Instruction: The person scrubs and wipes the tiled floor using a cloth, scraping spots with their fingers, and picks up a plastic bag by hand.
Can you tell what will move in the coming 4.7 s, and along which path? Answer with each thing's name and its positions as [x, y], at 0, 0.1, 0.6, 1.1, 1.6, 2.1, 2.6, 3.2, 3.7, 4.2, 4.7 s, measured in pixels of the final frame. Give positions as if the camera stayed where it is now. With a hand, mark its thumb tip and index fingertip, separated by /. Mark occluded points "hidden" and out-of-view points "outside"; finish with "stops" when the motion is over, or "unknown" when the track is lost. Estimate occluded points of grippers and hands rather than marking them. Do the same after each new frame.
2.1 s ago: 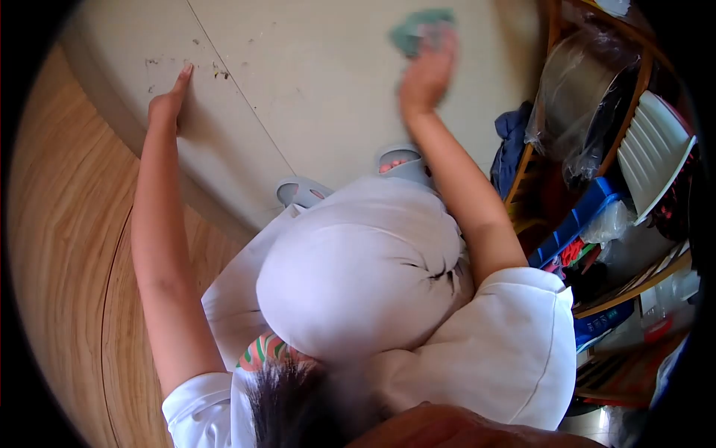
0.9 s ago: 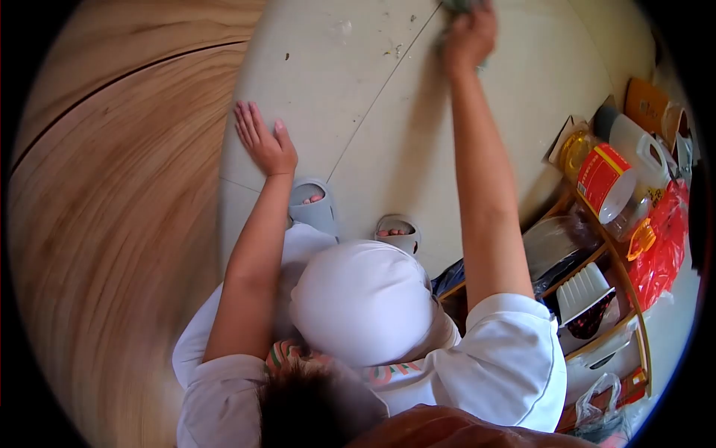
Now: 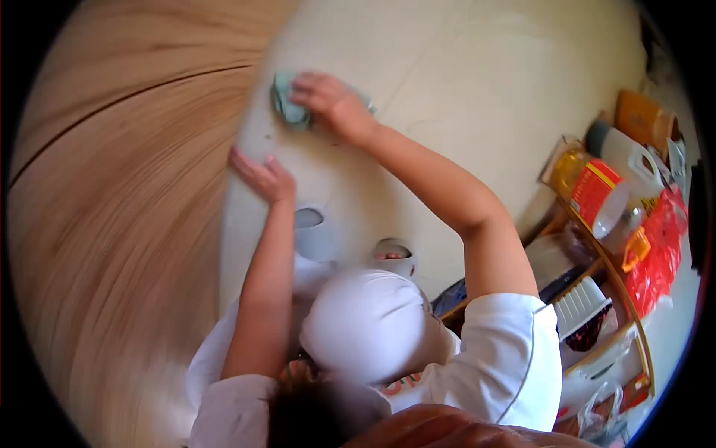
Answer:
green cleaning cloth: [295, 100] [388, 35] [398, 45] [319, 79] [257, 118] [239, 168] [404, 98] [273, 198] [259, 220] [400, 162] [329, 251]
left hand: [270, 152]/[235, 146] [272, 151]/[236, 144] [276, 146]/[241, 138] [287, 142]/[242, 132] [283, 147]/[236, 142] [244, 182]/[227, 163] [246, 223]/[228, 215] stops
right hand: [322, 102]/[302, 92] [417, 51]/[408, 35] [422, 62]/[414, 49] outside [265, 104]/[253, 102] [250, 170]/[243, 167] [417, 107]/[405, 85] [293, 200]/[275, 193] [275, 225]/[262, 220] [399, 177]/[396, 165] [330, 250]/[324, 241]

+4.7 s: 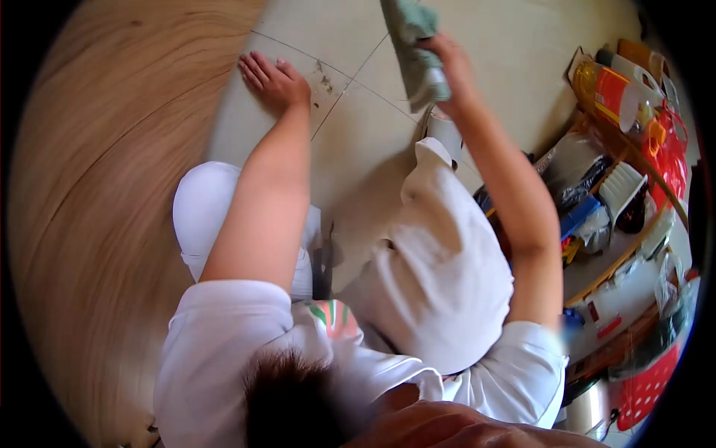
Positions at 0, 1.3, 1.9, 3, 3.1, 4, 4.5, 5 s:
green cleaning cloth: [415, 47] [466, 195] [443, 150] [447, 224] [452, 215] [480, 201] [403, 140] [483, 165]
dark blue cloth: [483, 198] [483, 198] [483, 198] [483, 198] [483, 198] [486, 190] [525, 151] [525, 151]
left hand: [281, 59]/[254, 52] [286, 59]/[255, 55] [284, 61]/[257, 56] [287, 64]/[260, 60] [290, 69]/[266, 65] [286, 63]/[257, 58] stops
right hand: [419, 42]/[408, 38] [459, 197]/[465, 197] [442, 166]/[452, 157] [439, 224]/[447, 224] [442, 215]/[450, 212] [477, 198]/[481, 197] [413, 148]/[415, 137] [478, 168]/[488, 166]

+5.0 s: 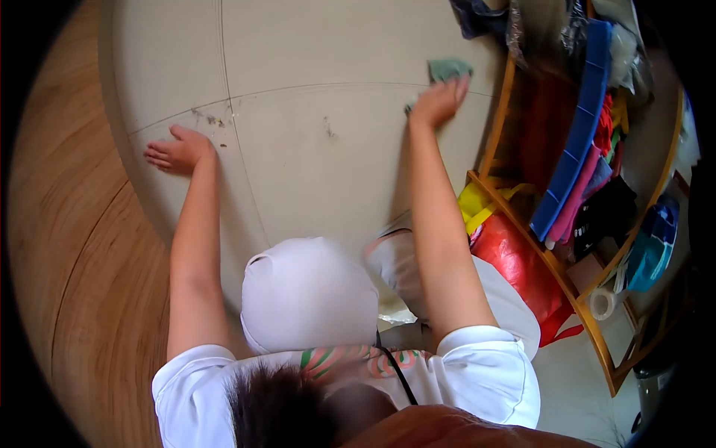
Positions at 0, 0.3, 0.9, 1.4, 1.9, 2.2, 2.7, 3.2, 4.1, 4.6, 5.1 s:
green cleaning cloth: [447, 73] [283, 62] [225, 107] [328, 60] [409, 150] [220, 116] [301, 71] [448, 145] [454, 157] [369, 110] [247, 125]
left hand: [170, 127]/[148, 145] [171, 125]/[147, 145] [171, 125]/[147, 144] [171, 128]/[148, 143] [169, 136]/[152, 135] [170, 138]/[157, 128] stops
right hand: [443, 81]/[455, 71] [310, 67]/[300, 48] [246, 99]/[231, 93] [337, 77]/[336, 61] [398, 155]/[412, 141] [235, 122]/[229, 102] [280, 84]/[292, 63] [436, 146]/[445, 133] [437, 154]/[447, 148] [364, 133]/[363, 115] [272, 133]/[252, 125]

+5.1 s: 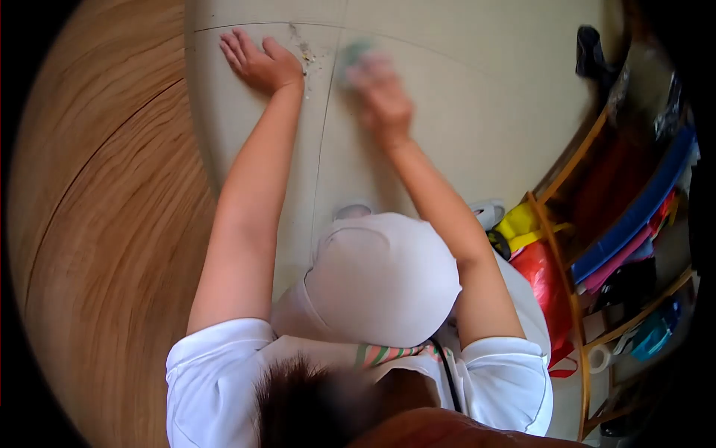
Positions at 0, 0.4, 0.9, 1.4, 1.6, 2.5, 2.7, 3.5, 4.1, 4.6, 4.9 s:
green cleaning cloth: [358, 62] [332, 53] [300, 5] [244, 6] [243, 28] [270, 103] outside [281, 78] [263, 129] [235, 47] [258, 126]
left hand: [266, 38]/[239, 29] [265, 42]/[235, 29] [262, 44]/[233, 30] [261, 45]/[232, 33] [258, 55]/[237, 42] [263, 145]/[229, 148] [268, 154]/[233, 150] unknown
right hand: [381, 82]/[367, 65] [354, 66]/[333, 61] [330, 17]/[305, 15] [271, 6]/[244, 4] [275, 36]/[250, 39] [304, 98]/[280, 94] [333, 12]/outside unknown

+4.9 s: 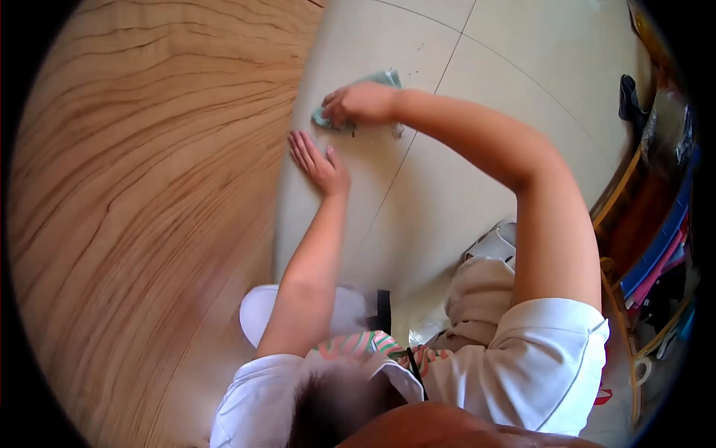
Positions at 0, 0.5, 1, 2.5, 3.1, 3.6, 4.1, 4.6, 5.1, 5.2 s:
green cleaning cloth: [352, 99] [375, 37] hidden [361, 176] [531, 196] [404, 171] [358, 180] [528, 264] [510, 269] [515, 262]
right hand: [349, 112]/[334, 115] [327, 48]/[319, 40] [370, 32]/[353, 23] [366, 181]/[349, 176] [533, 195]/[544, 185] [421, 185]/[413, 177] [371, 189]/[361, 182] [541, 258]/[546, 246] [514, 267]/[521, 264] [514, 259]/[522, 257]

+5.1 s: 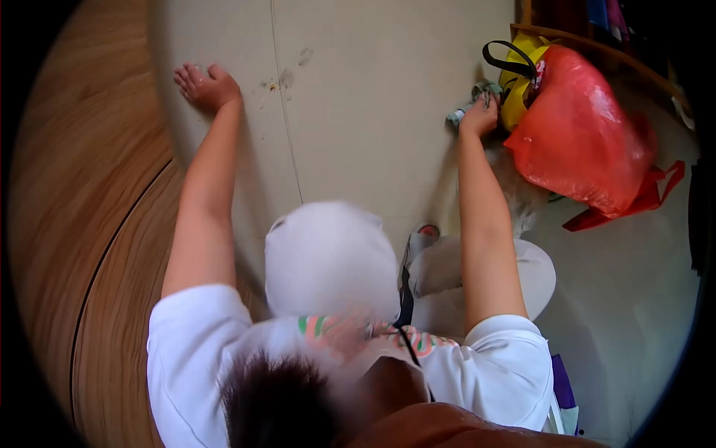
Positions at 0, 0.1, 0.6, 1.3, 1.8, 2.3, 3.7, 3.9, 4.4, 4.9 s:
green cleaning cloth: [479, 99] [478, 88] [427, 58] [341, 45] [254, 171] [250, 197] [237, 220] [247, 98] [283, 123] [296, 121]
left hand: [209, 65]/[189, 62] [209, 65]/[189, 62] [203, 70]/[203, 57] [276, 158]/[283, 143] [250, 218]/[247, 211] [251, 248]/[255, 240] [266, 265]/[272, 270] [269, 264]/[273, 267] [269, 266]/[271, 269] [267, 274]/[268, 273]
right hand: [480, 93]/[486, 88] [474, 84]/[481, 80] [420, 71]/[425, 58] [346, 50]/[342, 37] [273, 164]/[256, 168] [265, 192]/[251, 196] [252, 215]/[237, 224] [263, 109]/[246, 106] [309, 135]/[298, 124] [311, 125]/[299, 120]

